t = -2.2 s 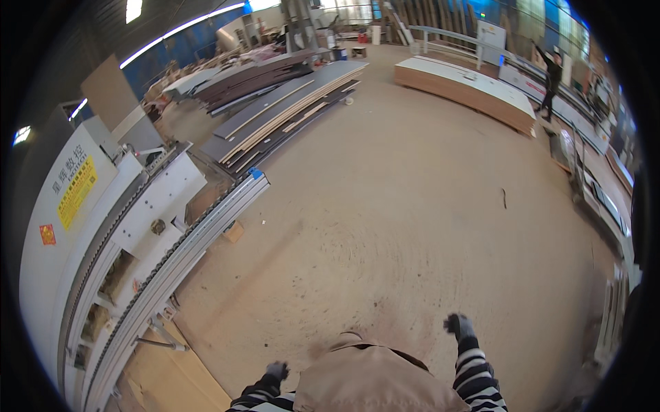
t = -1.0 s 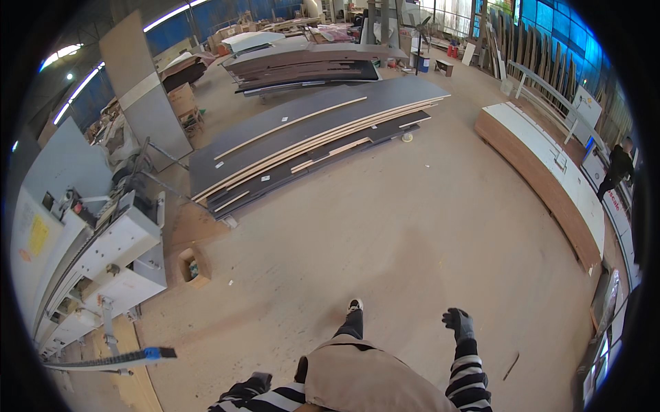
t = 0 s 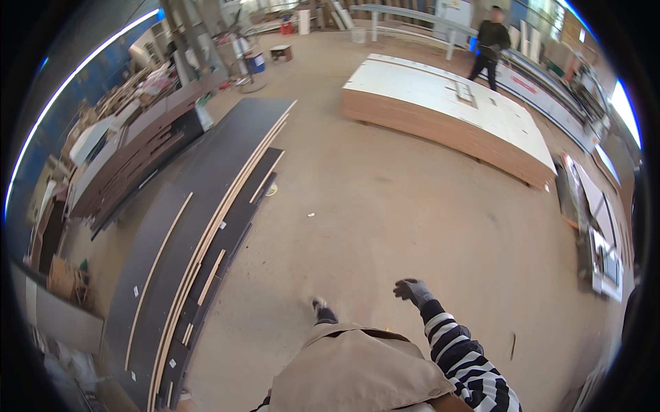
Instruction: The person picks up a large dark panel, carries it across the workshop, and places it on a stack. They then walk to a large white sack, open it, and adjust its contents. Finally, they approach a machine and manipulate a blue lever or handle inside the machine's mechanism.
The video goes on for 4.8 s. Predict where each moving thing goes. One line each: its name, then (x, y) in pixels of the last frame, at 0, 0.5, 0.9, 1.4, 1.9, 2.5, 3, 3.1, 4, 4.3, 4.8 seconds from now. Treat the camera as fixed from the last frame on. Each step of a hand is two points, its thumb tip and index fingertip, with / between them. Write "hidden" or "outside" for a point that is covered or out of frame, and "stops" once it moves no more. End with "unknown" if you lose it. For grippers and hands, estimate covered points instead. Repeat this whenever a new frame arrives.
left hand: (286, 376)/(285, 379) (261, 229)/(264, 231) (283, 199)/(285, 204) (268, 207)/(267, 211) (285, 114)/(287, 116) (286, 120)/(285, 124) (285, 99)/(287, 101) (287, 101)/(290, 103) (247, 110)/(249, 113) (249, 120)/(250, 122) (206, 130)/(208, 132)
right hand: (403, 284)/(398, 288) (395, 271)/(397, 274) (388, 204)/(390, 207) (344, 129)/(343, 134) (372, 154)/(371, 157) (347, 83)/(347, 87) (342, 77)/(342, 79) (328, 70)/(328, 73) (262, 78)/(263, 80) (231, 84)/(229, 82) (229, 91)/(227, 88)

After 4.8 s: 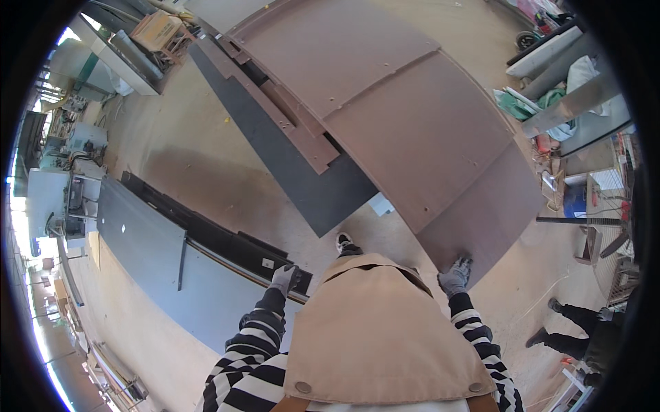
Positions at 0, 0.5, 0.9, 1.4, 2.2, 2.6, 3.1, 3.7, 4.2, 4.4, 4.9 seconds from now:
left hand: (297, 266)/(299, 269) (297, 279)/(297, 281) (269, 252)/(270, 255) (249, 250)/(252, 254) (182, 227)/(185, 228) (160, 160)/(162, 156) (144, 162)/(145, 163) (139, 80)/(142, 83) (129, 46)/(137, 43) stops
right hand: (439, 275)/(464, 255) (437, 270)/(468, 256) (422, 272)/(452, 264) (367, 241)/(366, 241) (271, 174)/(275, 181) (244, 128)/(251, 134) (193, 84)/(198, 88) (188, 66)/(188, 70) (133, 42)/(130, 44) stops

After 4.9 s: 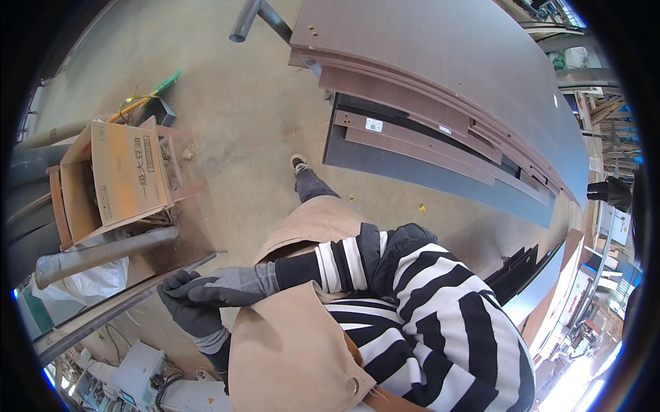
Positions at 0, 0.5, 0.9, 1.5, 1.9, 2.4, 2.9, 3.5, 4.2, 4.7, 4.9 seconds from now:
smartphone: hidden hidden hidden hidden hidden hidden (94, 179) (89, 200) (81, 200) (76, 207) (74, 207)
left hand: (164, 292)/(172, 280) (121, 269)/(128, 270) (125, 297)/(126, 288) (172, 303)/(180, 287) (175, 288)/(178, 266) (179, 268)/(183, 247) (194, 273)/(195, 250) (230, 274)/(225, 251) (212, 262)/(212, 248) (208, 276)/(220, 255) (210, 278)/(222, 255)
right hand: (189, 301)/(170, 302) (148, 258)/(139, 267) (144, 264)/(141, 276) (106, 164)/(110, 158) (139, 152)/(127, 161) (125, 161)/(125, 165) (94, 190)/(105, 187) (79, 208)/(93, 210) (69, 195)/(81, 211) (65, 196)/(75, 218) (63, 198)/(74, 220)

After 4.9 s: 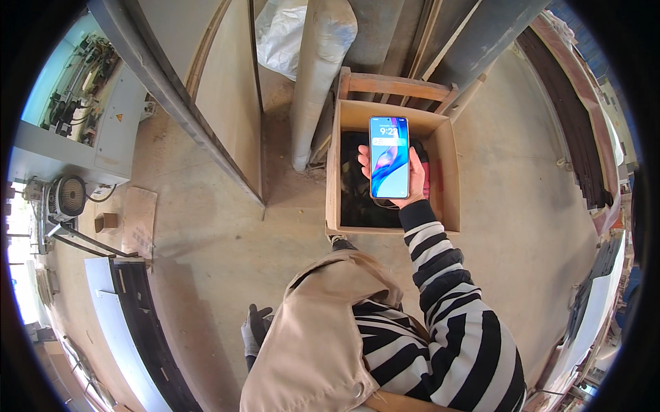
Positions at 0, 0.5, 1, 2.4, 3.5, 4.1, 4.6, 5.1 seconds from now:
smartphone: (390, 158) (390, 156) (389, 160) (385, 182) (371, 201) hidden hidden hidden
left hand: (250, 308)/(268, 313) (253, 308)/(270, 314) (255, 310)/(272, 315) (257, 310)/(275, 315) (253, 299)/(273, 301) (182, 309)/(197, 286) (146, 347)/(140, 328) (151, 316)/(155, 314)
right hand: (414, 145)/(374, 138) (414, 144)/(375, 139) (405, 147)/(381, 146) (396, 168)/(379, 171) (363, 191)/(359, 194) (263, 240)/(267, 249) (197, 302)/(190, 306) (151, 284)/(152, 286)

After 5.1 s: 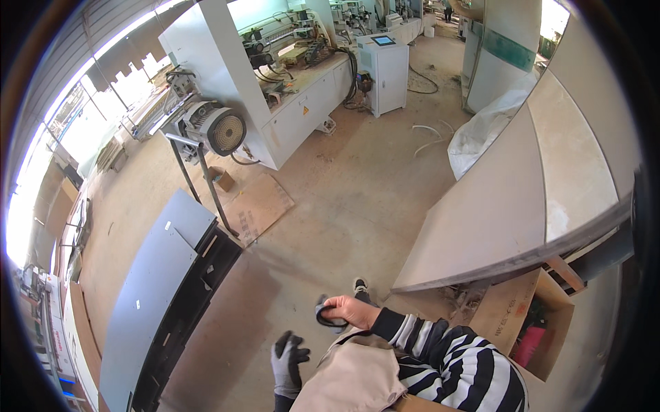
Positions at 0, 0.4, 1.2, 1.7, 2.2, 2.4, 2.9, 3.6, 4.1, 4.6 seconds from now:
left hand: (292, 339)/(289, 335) (324, 244)/(326, 247) (350, 138)/(353, 131) (402, 102)/(404, 102) (420, 80)/(421, 80) (424, 75)/(426, 79) (436, 70)/(441, 72) (426, 73)/(431, 75) (403, 105)/(398, 106) (406, 103)/(405, 101)
right hand: (323, 313)/(320, 314) (320, 248)/(318, 245) (362, 135)/(359, 134) (392, 93)/(388, 90) (421, 67)/(415, 68) (435, 44)/(425, 44) (448, 51)/(435, 48) (444, 52)/(433, 48) (435, 129)/(442, 134) (434, 142)/(439, 143)

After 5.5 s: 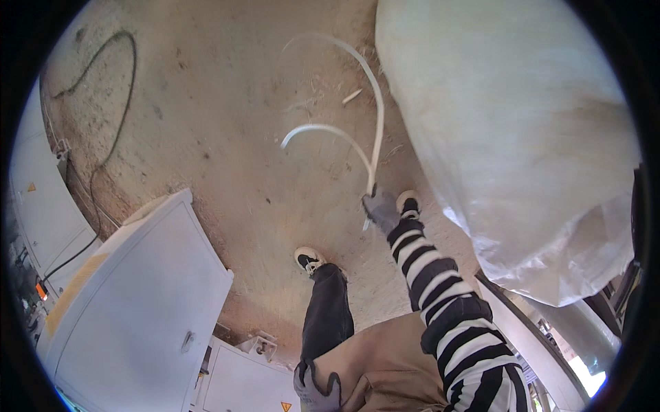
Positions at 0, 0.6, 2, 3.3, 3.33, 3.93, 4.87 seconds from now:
large white sack: (510, 149) (510, 149) (569, 61) (557, 62) (558, 62) (549, 76) (592, 102)
left hand: (336, 379)/(309, 365) (399, 393)/(362, 351) unknown
right hand: (365, 196)/(369, 195) (573, 375)/(582, 351) unknown

